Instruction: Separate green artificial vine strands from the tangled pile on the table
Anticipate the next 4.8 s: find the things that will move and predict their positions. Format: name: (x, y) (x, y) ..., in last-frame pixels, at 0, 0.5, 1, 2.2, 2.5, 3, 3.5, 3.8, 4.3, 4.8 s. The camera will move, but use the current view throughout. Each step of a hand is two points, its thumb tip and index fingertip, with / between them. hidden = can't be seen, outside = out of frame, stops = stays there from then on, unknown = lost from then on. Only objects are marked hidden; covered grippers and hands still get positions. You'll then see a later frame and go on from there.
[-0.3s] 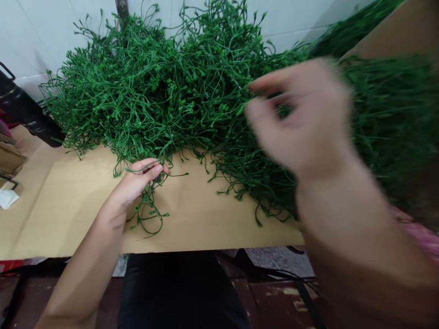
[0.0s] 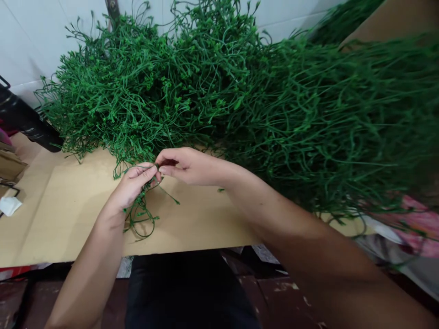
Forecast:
small tangled bunch of green vine strands: (144, 203) (146, 203) (149, 205) (154, 200) (156, 197) (153, 194) (153, 197) (155, 191) (161, 191) (165, 193)
green artificial vine strand: hidden hidden hidden (179, 172) (181, 167) (197, 113) hidden hidden hidden hidden
green artificial vine strand: hidden hidden hidden hidden hidden hidden hidden (179, 175) (168, 165) (175, 163)
left hand: (164, 167)/(161, 181) (167, 172)/(168, 172) (172, 173)/(170, 178) (167, 171)/(164, 182) (167, 171)/(165, 183) (163, 160)/(164, 170) (167, 169)/(163, 162) (160, 164)/(157, 159) (170, 171)/(167, 171) (168, 171)/(169, 177)
right hand: (160, 170)/(160, 175) (164, 169)/(169, 169) (170, 178)/(173, 178) (165, 159)/(173, 163) (163, 149)/(175, 157) (198, 136)/(207, 145) (189, 148)/(190, 145) (165, 161)/(173, 168) (165, 162)/(174, 170) (170, 150)/(188, 164)

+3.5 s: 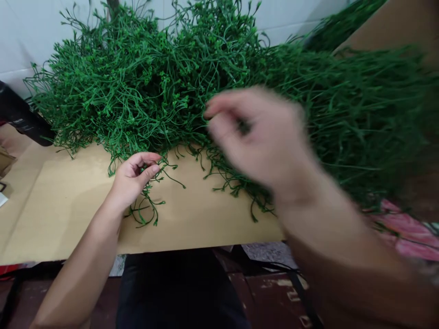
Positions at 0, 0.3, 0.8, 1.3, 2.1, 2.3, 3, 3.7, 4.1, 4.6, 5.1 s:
small tangled bunch of green vine strands: (147, 195) (149, 189) (156, 189) (159, 191) (145, 184) (146, 182) (150, 183) (152, 193) (146, 187) (142, 185) (158, 178)
green artificial vine strand: hidden (174, 173) (163, 163) (171, 161) hidden hidden hidden hidden hidden hidden hidden
green artificial vine strand: hidden hidden hidden hidden hidden hidden (168, 148) (183, 146) (171, 155) (167, 163) (178, 153)
left hand: (162, 167)/(159, 160) (156, 162)/(152, 156) (166, 169)/(162, 169) (163, 169)/(164, 176) (152, 159)/(148, 158) (153, 158)/(149, 158) (153, 161)/(152, 166) (167, 167)/(158, 179) (151, 153)/(149, 162) (145, 149)/(147, 156) (156, 167)/(154, 164)
right hand: (185, 146)/(186, 143) (160, 159)/(169, 166) (161, 160)/(169, 168) (166, 147)/(184, 163) unknown

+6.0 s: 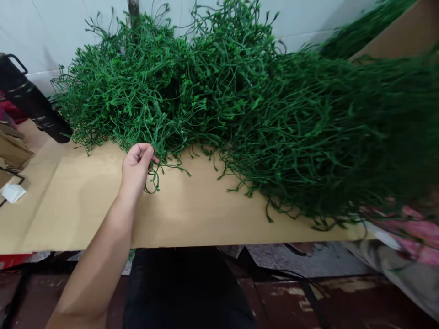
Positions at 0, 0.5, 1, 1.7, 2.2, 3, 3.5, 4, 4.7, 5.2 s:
small tangled bunch of green vine strands: (155, 170) (152, 170) (151, 162) (164, 166) (162, 167) (146, 170) (163, 172) (171, 172) (148, 166) (168, 172)
green artificial vine strand: hidden hidden hidden hidden hidden (154, 193) (190, 142) (186, 147) (179, 155) (178, 155)
left hand: (155, 146)/(152, 152) (154, 147)/(151, 153) (152, 143)/(147, 149) (161, 145)/(157, 148) (161, 146)/(156, 153) (149, 153)/(145, 153) (164, 154)/(157, 154) (172, 157)/(163, 158) (154, 151)/(149, 154) (166, 154)/(161, 157)

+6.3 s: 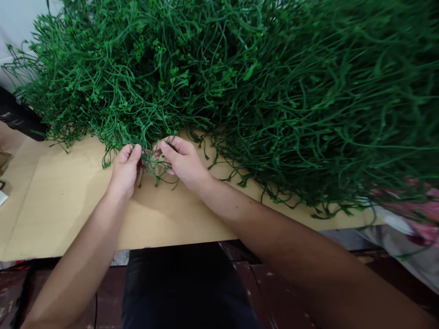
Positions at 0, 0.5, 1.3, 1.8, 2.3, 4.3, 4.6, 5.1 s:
small tangled bunch of green vine strands: (152, 164) (157, 168) (122, 172) (157, 178) (154, 177) (161, 178) (160, 175) (157, 172)
green artificial vine strand: (169, 143) (171, 138) (137, 235) (168, 154) (168, 155) hidden hidden hidden
left hand: (144, 142)/(139, 155) (151, 145)/(145, 152) (123, 146)/(121, 149) (158, 153)/(151, 158) (149, 148)/(149, 156) stops
right hand: (156, 140)/(159, 147) (158, 135)/(160, 145) (127, 211)/(146, 214) (144, 162)/(159, 155) (153, 151)/(160, 165) (285, 61)/(265, 90) (164, 169)/(166, 154) (165, 157)/(170, 158)

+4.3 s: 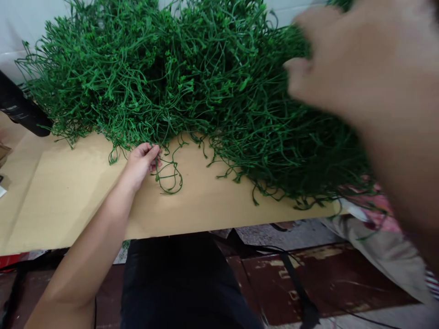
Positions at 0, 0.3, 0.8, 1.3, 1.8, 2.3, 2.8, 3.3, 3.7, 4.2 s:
small tangled bunch of green vine strands: (167, 173) (165, 170) (163, 167) (166, 159) (176, 154) (178, 158) (175, 165) (165, 168) (159, 156) (152, 158)
green artificial vine strand: hidden hidden hidden hidden hidden hidden (183, 144) (167, 142) (180, 149) hidden
left hand: (158, 147)/(156, 153) (157, 147)/(155, 153) (157, 147)/(156, 150) (160, 144)/(154, 151) (175, 170)/(170, 173) (180, 175)/(176, 182) (190, 183)/(172, 190) (165, 180)/(162, 184) (160, 149)/(150, 163) (158, 144)/(148, 157)
right hand: (276, 76)/(260, 98) (170, 164)/(171, 151) (171, 154)/(175, 155) (183, 134)/(193, 139) (187, 131)/(190, 133) (185, 135)/(193, 142) (181, 135)/(185, 142) (169, 144)/(167, 144) (191, 132)/(194, 138) (341, 3)/outside

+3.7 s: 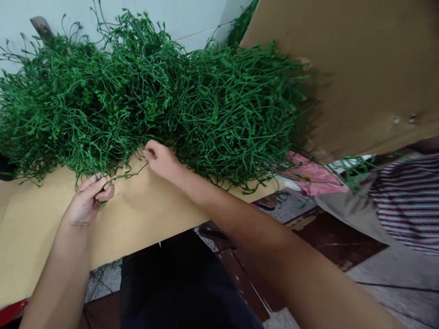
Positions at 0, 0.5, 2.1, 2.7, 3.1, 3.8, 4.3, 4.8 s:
small tangled bunch of green vine strands: (110, 183) (104, 186) (107, 194) (113, 188) (116, 190) (120, 193) (123, 195) (118, 191)
green artificial vine strand: hidden hidden (186, 35) (139, 161) hidden hidden hidden hidden
left hand: (109, 177)/(103, 191) (104, 174)/(102, 185) (103, 175)/(111, 192) (110, 174)/(113, 190) (113, 176)/(117, 192) (116, 178)/(119, 190) (123, 180)/(121, 178) (112, 174)/(109, 179)
right hand: (144, 151)/(148, 156) (197, 56)/(202, 23) (161, 95)/(158, 95) (116, 173)/(115, 167) (156, 80)/(155, 112) (107, 178)/(115, 179) (110, 177)/(133, 178) (111, 183)/(125, 181)

